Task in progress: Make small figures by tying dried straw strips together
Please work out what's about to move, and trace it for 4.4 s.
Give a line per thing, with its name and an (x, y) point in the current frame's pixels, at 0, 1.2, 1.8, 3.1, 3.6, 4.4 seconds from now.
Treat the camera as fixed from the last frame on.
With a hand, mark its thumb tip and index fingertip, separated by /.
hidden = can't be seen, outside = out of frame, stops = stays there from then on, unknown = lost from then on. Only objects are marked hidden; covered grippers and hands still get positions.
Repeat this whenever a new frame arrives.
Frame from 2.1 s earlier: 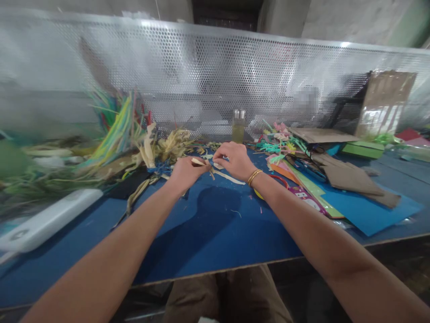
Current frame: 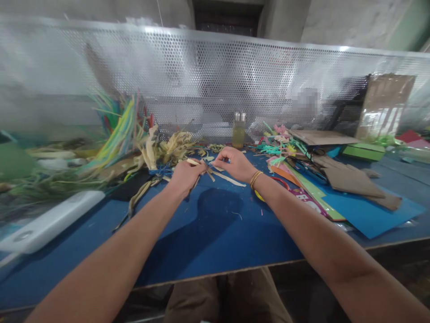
small tied straw figure: (204, 167) (194, 167) (204, 164) (208, 170) (215, 174) (215, 180)
left hand: (209, 168)/(205, 171) (199, 168)/(196, 170) (207, 165)/(205, 166) (213, 166)/(208, 170) (217, 174)/(216, 169) (217, 173)/(211, 178)
right hand: (212, 163)/(218, 166) (211, 172)/(218, 176) (212, 164)/(208, 159) (212, 167)/(212, 168) (218, 167)/(219, 169) (218, 175)/(221, 179)

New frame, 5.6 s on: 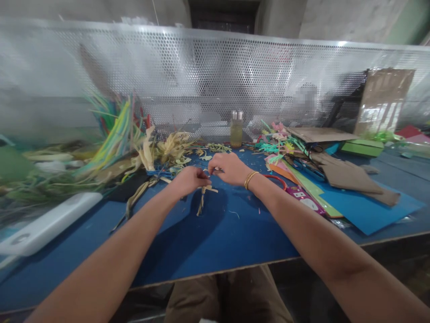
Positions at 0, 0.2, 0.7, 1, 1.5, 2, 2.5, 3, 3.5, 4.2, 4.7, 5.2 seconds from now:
small tied straw figure: (204, 189) (204, 194) (208, 184) (208, 183) (209, 180) (208, 176) (205, 172) (205, 171) (206, 172) (204, 171) (206, 181) (208, 183)
left hand: (211, 183)/(207, 184) (213, 187)/(209, 188) (212, 173)/(206, 177) (211, 174)/(203, 175) (209, 175)/(203, 173) (210, 170)/(203, 166) (206, 163)/(204, 161) (207, 163)/(204, 161) (208, 165)/(205, 159) (205, 163)/(202, 162) (206, 174)/(206, 174) (206, 176)/(207, 177)
right hand: (215, 172)/(211, 175) (217, 167)/(215, 170) (213, 170)/(212, 170) (211, 172)/(212, 172) (210, 170)/(211, 165) (210, 169)/(211, 161) (209, 167)/(210, 161) (209, 165)/(208, 163) (215, 158)/(214, 160) (209, 162)/(209, 159) (213, 174)/(210, 173) (216, 177)/(212, 174)

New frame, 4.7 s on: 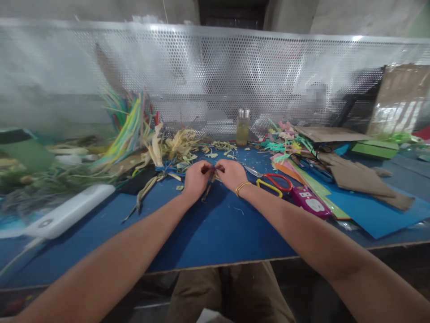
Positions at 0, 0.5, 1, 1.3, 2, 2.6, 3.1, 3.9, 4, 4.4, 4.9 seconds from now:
small tied straw figure: (212, 178) (213, 179) (214, 180) (215, 180) (214, 183) (213, 183) (215, 181) (213, 179) (213, 179) (214, 179) (216, 170)
left hand: (211, 171)/(212, 171) (212, 173)/(212, 174) (212, 172)/(213, 172) (212, 175)/(214, 176) (213, 177)/(213, 177) (209, 178)/(209, 174) (213, 172)/(211, 172) (212, 166)/(210, 169) (212, 166)/(210, 169) (213, 167)/(210, 168) (210, 158)/(209, 162)
right hand: (218, 171)/(215, 170) (221, 175)/(217, 171) (218, 171)/(217, 172) (220, 175)/(219, 176) (222, 181)/(223, 183) (224, 178)/(225, 180) (223, 173)/(223, 174) (222, 171)/(223, 172) (223, 171)/(223, 172) (223, 168)/(224, 169) (217, 169)/(220, 167)

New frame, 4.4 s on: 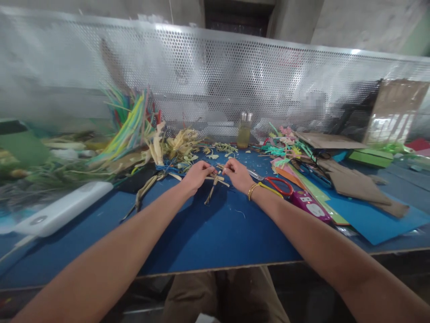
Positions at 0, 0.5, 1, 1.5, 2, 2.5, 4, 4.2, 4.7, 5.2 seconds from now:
small tied straw figure: (216, 180) (219, 171) (219, 169) (221, 170) (222, 169) (222, 170) (219, 172) (218, 174) stops
left hand: (216, 168)/(212, 170) (214, 159)/(212, 163) (226, 170)/(222, 171) (226, 175)/(224, 173) (226, 173)/(224, 171) (228, 176)/(224, 175) (217, 159)/(214, 163) (220, 167)/(216, 169) (222, 170)/(218, 170) (220, 166)/(215, 172)
right hand: (225, 170)/(226, 171) (219, 171)/(222, 168) (223, 163)/(224, 166) (225, 161)/(225, 168) (228, 156)/(225, 164) (225, 163)/(227, 166) (217, 174)/(218, 173) (215, 178)/(215, 174) (220, 167)/(222, 169) (218, 171)/(220, 171)

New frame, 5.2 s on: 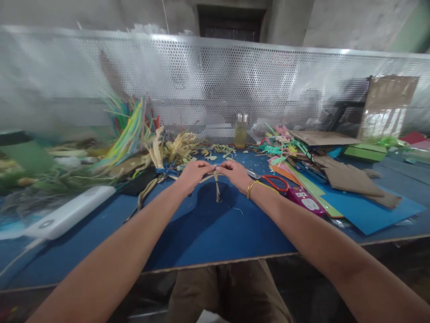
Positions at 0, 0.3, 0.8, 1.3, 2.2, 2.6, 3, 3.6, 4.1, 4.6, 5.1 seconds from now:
right hand: (216, 170)/(218, 170) (214, 178)/(216, 172) stops

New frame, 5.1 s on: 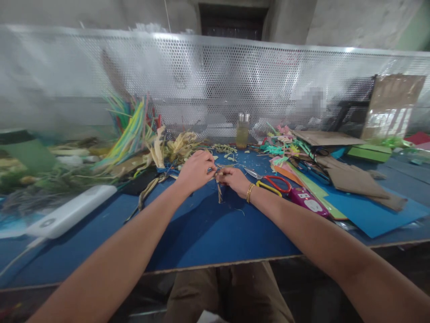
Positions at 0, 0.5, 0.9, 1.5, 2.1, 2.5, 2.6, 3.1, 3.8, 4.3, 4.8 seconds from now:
left hand: (215, 170)/(216, 174) (212, 169)/(213, 170) (210, 168)/(210, 170) (211, 164)/(211, 163) (215, 170)/(214, 172) (212, 165)/(212, 164) (214, 167)/(214, 165) (210, 167)/(209, 169) (211, 167)/(210, 172) (205, 158)/(205, 162) (215, 171)/(216, 166)

